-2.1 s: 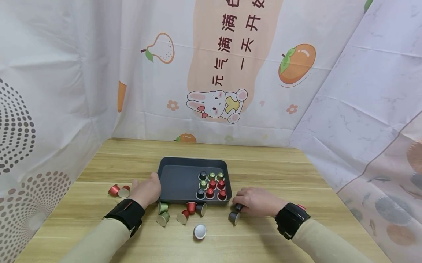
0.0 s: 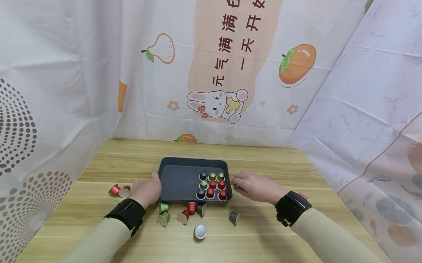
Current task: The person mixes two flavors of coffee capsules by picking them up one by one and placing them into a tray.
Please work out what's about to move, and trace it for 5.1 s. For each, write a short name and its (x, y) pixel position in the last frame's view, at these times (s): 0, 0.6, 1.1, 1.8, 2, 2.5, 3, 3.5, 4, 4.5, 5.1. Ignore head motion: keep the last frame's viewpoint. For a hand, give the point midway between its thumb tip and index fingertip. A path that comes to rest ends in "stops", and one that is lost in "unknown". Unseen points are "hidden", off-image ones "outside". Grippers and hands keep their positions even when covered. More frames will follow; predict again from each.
black coffee capsule: (236, 187) (229, 186) (220, 187) (204, 190) (200, 190) (194, 191) (191, 195) stops
right hand: (238, 189) (233, 189) (222, 188) (207, 191) (204, 191) (197, 191) (194, 195) (194, 195) (196, 195) (210, 195) (222, 197)

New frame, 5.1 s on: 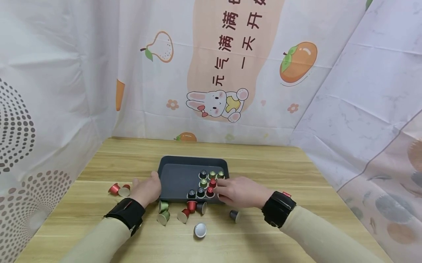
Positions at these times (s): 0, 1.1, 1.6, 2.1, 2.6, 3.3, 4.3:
black coffee capsule: (234, 216) (234, 216) (233, 215) (233, 215) (234, 216) (235, 213) (230, 197)
right hand: (221, 198) (231, 217) (231, 221) (233, 221) (236, 222) (233, 220) (229, 201)

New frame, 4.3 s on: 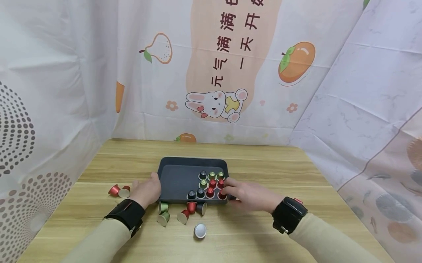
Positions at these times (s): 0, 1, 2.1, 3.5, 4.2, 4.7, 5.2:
black coffee capsule: (230, 197) (221, 187) (201, 185) stops
left hand: (155, 183) (155, 185) (164, 182) (164, 182) (164, 183) (163, 187) (169, 182)
right hand: (229, 202) (220, 193) (202, 186) (221, 176) (239, 176) stops

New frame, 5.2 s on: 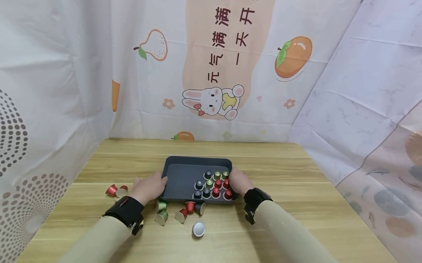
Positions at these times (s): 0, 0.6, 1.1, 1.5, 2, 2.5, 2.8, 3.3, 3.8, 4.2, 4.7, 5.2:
red coffee capsule with white inside: (198, 229) (198, 229) (198, 229) (198, 229) (202, 225) (206, 220) (205, 208) (199, 193) (189, 182) (185, 182) (186, 188) (186, 191)
left hand: (167, 180) (191, 192) (209, 226) (210, 234) (205, 232) (208, 226) (210, 213) (207, 196) (197, 186) (193, 186) (191, 192) (191, 194)

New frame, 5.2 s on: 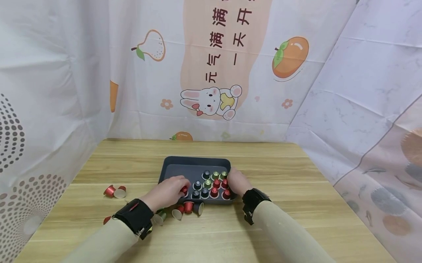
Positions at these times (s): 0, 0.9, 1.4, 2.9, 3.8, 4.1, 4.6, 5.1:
black coffee capsule: (198, 208) (198, 208) (198, 208) (197, 217) (199, 211) (199, 207) (198, 200) (192, 191)
left hand: (190, 194) (194, 195) (203, 211) (200, 221) (202, 213) (202, 208) (201, 201) (197, 192)

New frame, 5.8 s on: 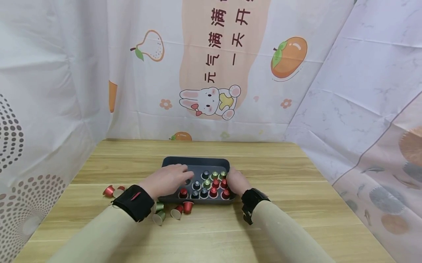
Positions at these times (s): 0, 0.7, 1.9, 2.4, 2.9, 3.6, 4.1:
left hand: (191, 185) (189, 184) (188, 186) (192, 187) (195, 195) (198, 212) (197, 214)

